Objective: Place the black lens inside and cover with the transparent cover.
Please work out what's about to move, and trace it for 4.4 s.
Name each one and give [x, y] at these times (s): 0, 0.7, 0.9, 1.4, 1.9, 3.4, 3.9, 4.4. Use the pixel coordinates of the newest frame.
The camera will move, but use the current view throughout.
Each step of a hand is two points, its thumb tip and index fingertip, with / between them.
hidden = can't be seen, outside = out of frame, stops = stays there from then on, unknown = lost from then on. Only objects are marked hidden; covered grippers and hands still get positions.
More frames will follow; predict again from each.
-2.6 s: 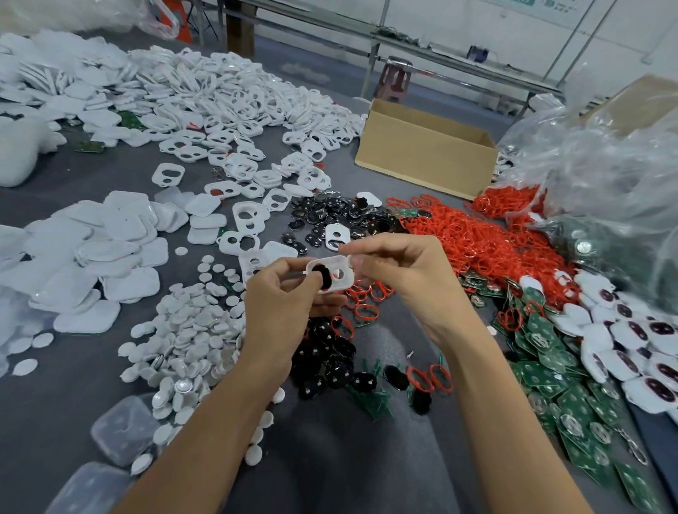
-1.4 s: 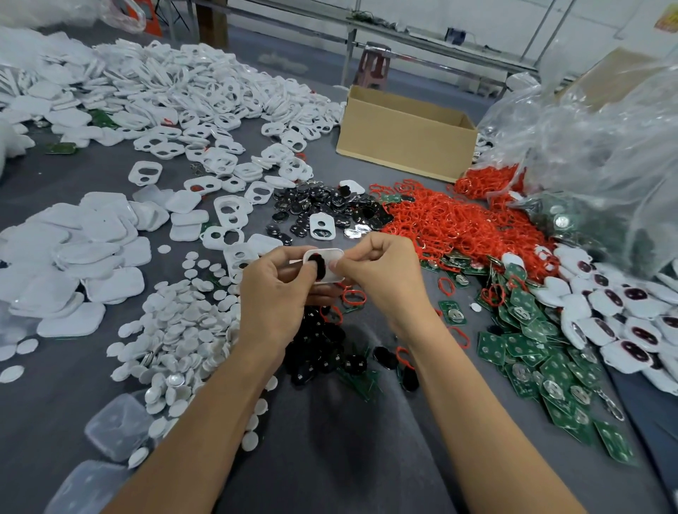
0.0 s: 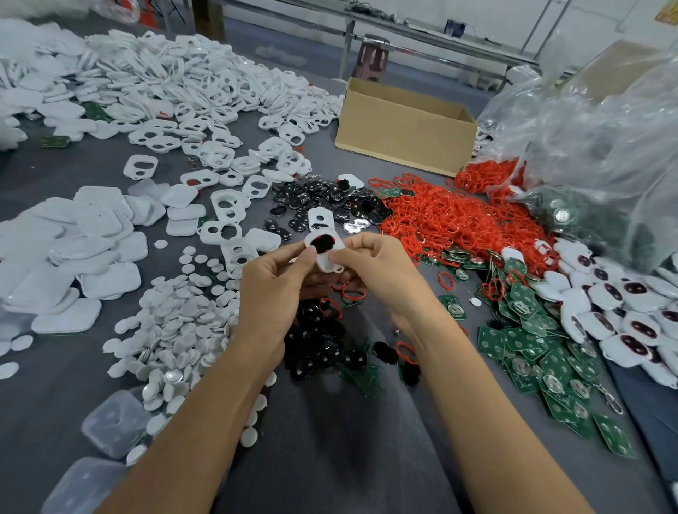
white housing with black lens: [325, 250] [328, 256] [331, 257] [332, 257] [336, 261] [359, 259] [356, 258] [348, 268]
left hand: [314, 251]/[325, 247] [316, 255]/[326, 246] [316, 256]/[328, 250] [319, 256]/[331, 251] [322, 258]/[337, 259] [342, 258]/[346, 252] [341, 257]/[346, 252] [336, 260]/[347, 258]
right hand: [330, 255]/[332, 256] [384, 214]/[379, 242] [380, 219]/[375, 245] [397, 222]/[383, 244] [396, 237]/[385, 253] unknown

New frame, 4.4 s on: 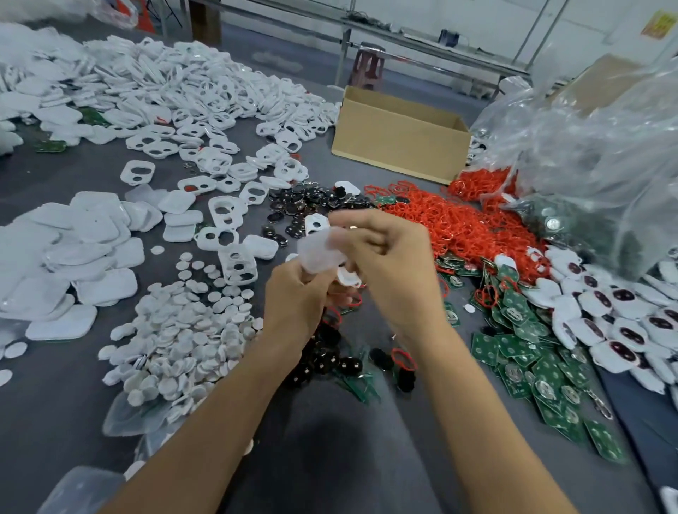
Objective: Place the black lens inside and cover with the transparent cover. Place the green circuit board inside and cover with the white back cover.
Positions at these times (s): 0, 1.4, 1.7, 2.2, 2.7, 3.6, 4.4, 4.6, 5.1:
white housing with black lens: [345, 274] [336, 249] [331, 247] [333, 252] [337, 253] [329, 259] [361, 260] [363, 264] [369, 273]
transparent plastic cover: [321, 250] [359, 220] [349, 212] [335, 242] [338, 249] [329, 257] [360, 259] [362, 263] [368, 272]
green circuit board: [450, 314] [450, 314] [450, 314] [450, 314] [450, 314] [450, 314] [450, 314] [445, 311] [426, 263]
left hand: [333, 266]/[344, 265] [325, 254]/[328, 246] [321, 252]/[323, 245] [325, 254]/[324, 246] [328, 256]/[326, 243] [322, 251]/[322, 256] [364, 278]/[356, 244] [365, 279]/[360, 249] [371, 287]/[367, 258]
right hand: [336, 237]/[328, 223] [365, 234]/[368, 228] [353, 231]/[354, 234] [344, 251]/[353, 252] [344, 257]/[358, 250] [333, 255]/[331, 261] [449, 281]/[435, 274] [444, 320]/[434, 300] [416, 252]/[413, 237]

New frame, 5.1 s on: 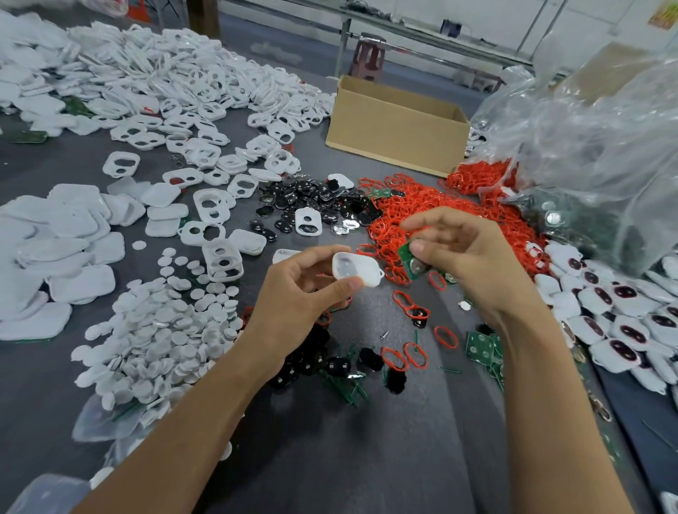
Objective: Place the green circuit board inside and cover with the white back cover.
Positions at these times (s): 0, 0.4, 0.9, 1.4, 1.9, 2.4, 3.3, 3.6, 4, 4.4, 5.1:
white housing with black lens: [357, 269] [362, 276] [350, 264] [347, 264] [351, 263] [347, 264] [336, 275] [322, 282] [326, 280] [329, 278] [332, 275]
green circuit board: [414, 260] [358, 273] [345, 262] [335, 262] [390, 207] [338, 262] [326, 272] [313, 280] [314, 277] [315, 273] [325, 273]
white back cover: [248, 242] [248, 242] [248, 242] [248, 242] [248, 242] [248, 242] [248, 242] [248, 242] [238, 242] [246, 219] [329, 241]
left hand: [359, 284]/[355, 254] [367, 293]/[363, 255] [363, 279]/[353, 248] [361, 277]/[349, 246] [355, 278]/[347, 247] [356, 284]/[348, 250] [324, 271]/[332, 261] [312, 280]/[323, 284] [302, 278]/[308, 285] [313, 273]/[330, 262] [318, 270]/[326, 259]
right hand: [407, 248]/[403, 231] [352, 255]/[354, 247] [359, 267]/[350, 246] [355, 270]/[352, 261] [395, 222]/[382, 207] [357, 268]/[351, 259] [337, 266]/[336, 256] [272, 221]/[258, 218] [247, 238]/[249, 238] [242, 222]/[244, 215] [334, 247]/[332, 238]

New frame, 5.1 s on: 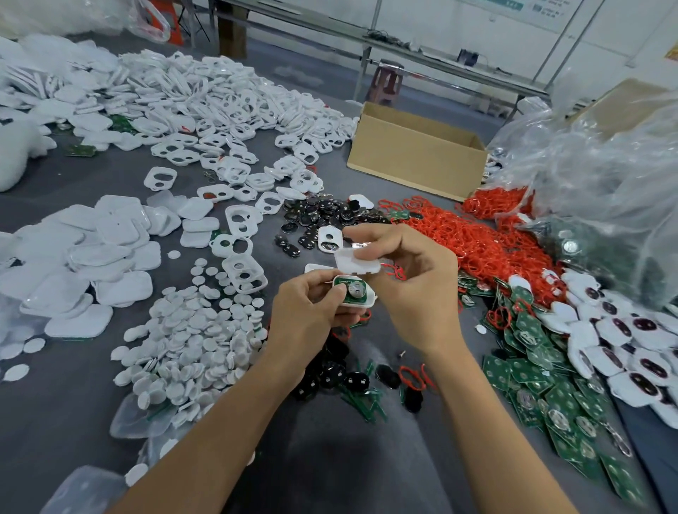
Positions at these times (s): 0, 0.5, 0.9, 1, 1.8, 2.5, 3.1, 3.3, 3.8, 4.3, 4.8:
white housing with black lens: [354, 293] [351, 291] [348, 288] [347, 290] [349, 290] [350, 293] [355, 290] [352, 290] [359, 293] [353, 286] [358, 279]
white back cover: [357, 261] [364, 261] [363, 282] [360, 287] [357, 278] [357, 283] [356, 286] [353, 286] [359, 290] [353, 282] [357, 276]
left hand: [341, 287]/[348, 276] [339, 287]/[351, 275] [340, 287]/[352, 278] [340, 287]/[352, 279] [338, 283]/[352, 275] [339, 282]/[353, 277] [348, 288]/[357, 275] [345, 289]/[351, 277] [356, 294]/[362, 273] [342, 277]/[347, 276] [355, 285]/[353, 275]
right hand: [360, 266]/[361, 258] [362, 264]/[348, 251] [360, 295]/[349, 278] [359, 303]/[345, 275] [349, 300]/[348, 271] [352, 304]/[350, 277] [353, 304]/[354, 271] [353, 306]/[351, 274] [362, 275]/[359, 279] [351, 283]/[352, 282] [362, 270]/[350, 266]

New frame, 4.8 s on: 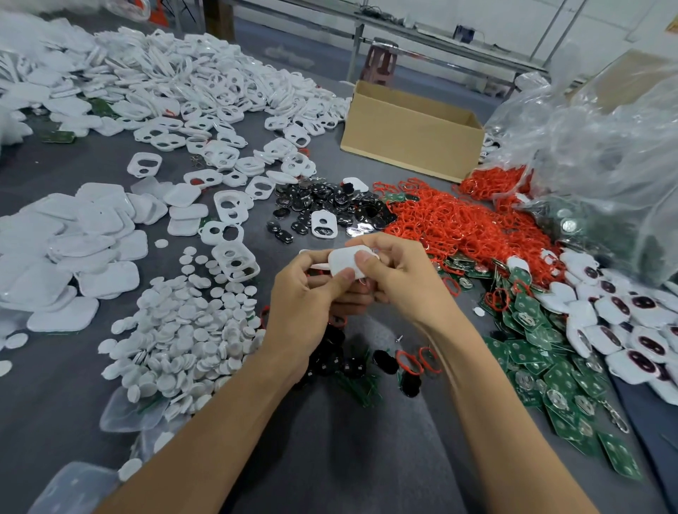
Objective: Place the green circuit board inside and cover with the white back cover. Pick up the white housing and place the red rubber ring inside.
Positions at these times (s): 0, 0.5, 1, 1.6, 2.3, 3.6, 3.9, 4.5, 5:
white housing with black lens: [353, 264] [358, 256] [357, 268] [363, 251] [350, 271] hidden hidden hidden hidden
white housing with two holes: [323, 224] [323, 224] [323, 224] [323, 224] [323, 224] [323, 224] [323, 224] [326, 211] [352, 273]
left hand: [350, 270]/[347, 260] [329, 279]/[355, 241] [320, 263]/[329, 240] [335, 279]/[337, 271] [331, 268]/[342, 248] [311, 259]/[314, 242] [301, 256]/[307, 240] [297, 253]/[305, 241] [345, 256]/[356, 243]
right hand: [357, 254]/[344, 250] [354, 249]/[340, 252] [350, 275]/[332, 254] [359, 261]/[355, 266] [347, 279]/[349, 293] outside/[666, 443] [449, 300]/[432, 303] [328, 224]/[337, 225] [358, 251]/[352, 257]

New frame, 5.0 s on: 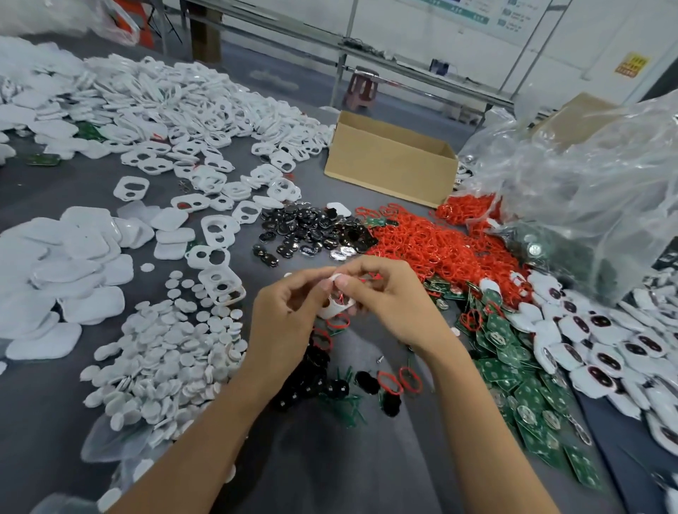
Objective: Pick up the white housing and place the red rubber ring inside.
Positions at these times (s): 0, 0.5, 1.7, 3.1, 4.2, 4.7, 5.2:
white housing with two holes: [336, 298] [311, 284] [328, 298] [325, 291] stops
red rubber ring: hidden [333, 312] [341, 285] [327, 278] [327, 278] [322, 281] [326, 276]
left hand: [329, 281]/[339, 269] [298, 273]/[302, 268] [331, 282]/[335, 282] [332, 289]/[330, 267] [332, 288]/[330, 268] [329, 290]/[326, 270] [326, 280]/[323, 271]
right hand: [341, 276]/[336, 282] [335, 323]/[345, 323] [338, 287]/[343, 283] [338, 275]/[336, 275] [339, 274]/[336, 275] [340, 283]/[334, 283] [343, 276]/[342, 284]

